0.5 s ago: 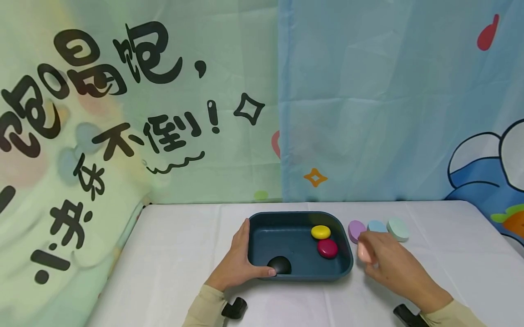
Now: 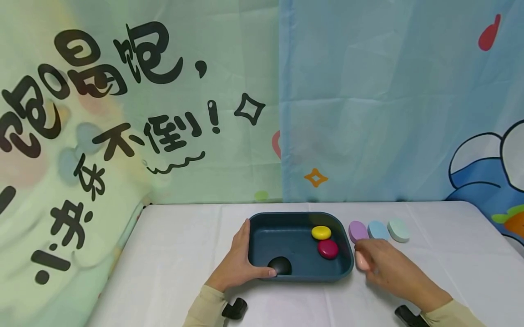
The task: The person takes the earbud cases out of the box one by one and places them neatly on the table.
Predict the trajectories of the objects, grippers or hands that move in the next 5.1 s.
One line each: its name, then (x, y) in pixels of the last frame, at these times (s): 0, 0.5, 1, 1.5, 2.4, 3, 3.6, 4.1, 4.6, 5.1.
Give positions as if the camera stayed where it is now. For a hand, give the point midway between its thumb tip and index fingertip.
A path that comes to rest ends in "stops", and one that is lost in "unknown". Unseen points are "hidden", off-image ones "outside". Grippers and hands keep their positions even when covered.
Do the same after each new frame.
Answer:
right hand: (370, 254) (369, 257) (370, 257) (367, 248) (337, 238) (312, 242) (297, 249) (288, 253) (288, 258) (290, 257)

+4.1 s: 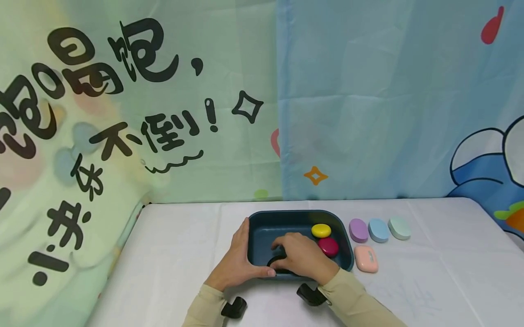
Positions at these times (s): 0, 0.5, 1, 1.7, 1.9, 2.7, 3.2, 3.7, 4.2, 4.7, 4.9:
black earbud case: (277, 263) (276, 259) (277, 260) (280, 255) (283, 254) (300, 248) (314, 248) (330, 248) (344, 247) (355, 248) (360, 249)
right hand: (288, 252) (287, 256) (290, 256) (293, 249) (295, 248) (309, 241) (321, 239) (335, 239) (348, 239) (360, 243) (363, 243)

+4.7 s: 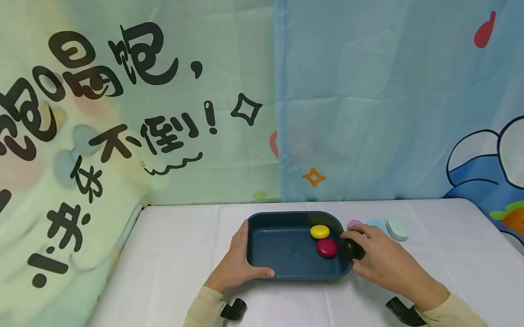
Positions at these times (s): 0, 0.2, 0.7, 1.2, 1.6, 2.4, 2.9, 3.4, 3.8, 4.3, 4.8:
black earbud case: (353, 249) (358, 250) (372, 251) (382, 255) (386, 258) stops
right hand: (359, 243) (361, 244) (370, 246) (383, 249) (389, 252) (392, 255) (392, 250) (378, 235) (361, 229) (341, 228) (329, 228)

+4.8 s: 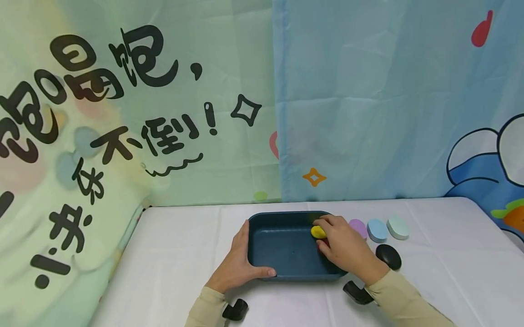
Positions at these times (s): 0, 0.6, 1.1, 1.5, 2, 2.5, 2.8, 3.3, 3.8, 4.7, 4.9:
yellow earbud case: (318, 233) (315, 232) (316, 231) (316, 230) (312, 240) (311, 239) (314, 238) (321, 239) (328, 241) (350, 247) (356, 249)
right hand: (330, 228) (325, 230) (325, 229) (325, 229) (323, 235) (321, 234) (323, 233) (328, 234) (333, 236) (355, 242) (359, 246)

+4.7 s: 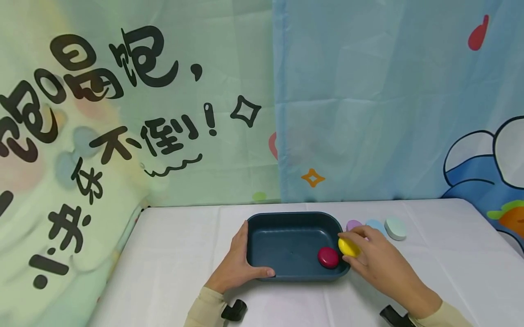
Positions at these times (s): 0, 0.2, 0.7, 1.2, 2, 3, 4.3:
yellow earbud case: (348, 247) (354, 250) (365, 261) (367, 273) (366, 286) stops
right hand: (353, 243) (358, 246) (367, 256) (369, 268) (367, 281) (366, 275) (339, 242)

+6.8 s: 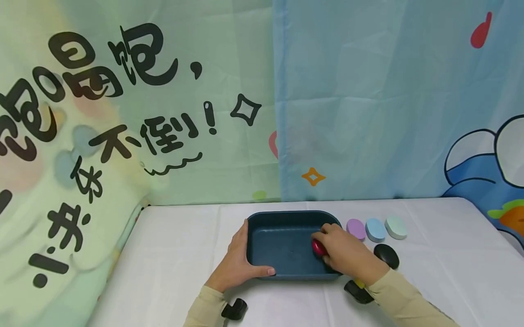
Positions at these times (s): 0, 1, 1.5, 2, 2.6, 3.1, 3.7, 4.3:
red earbud case: (318, 247) (338, 242) (352, 246) (364, 255) (378, 266) (390, 276) (392, 285) (392, 287)
right hand: (330, 243) (346, 237) (359, 241) (368, 250) (382, 265) (391, 273) (391, 282) (391, 285)

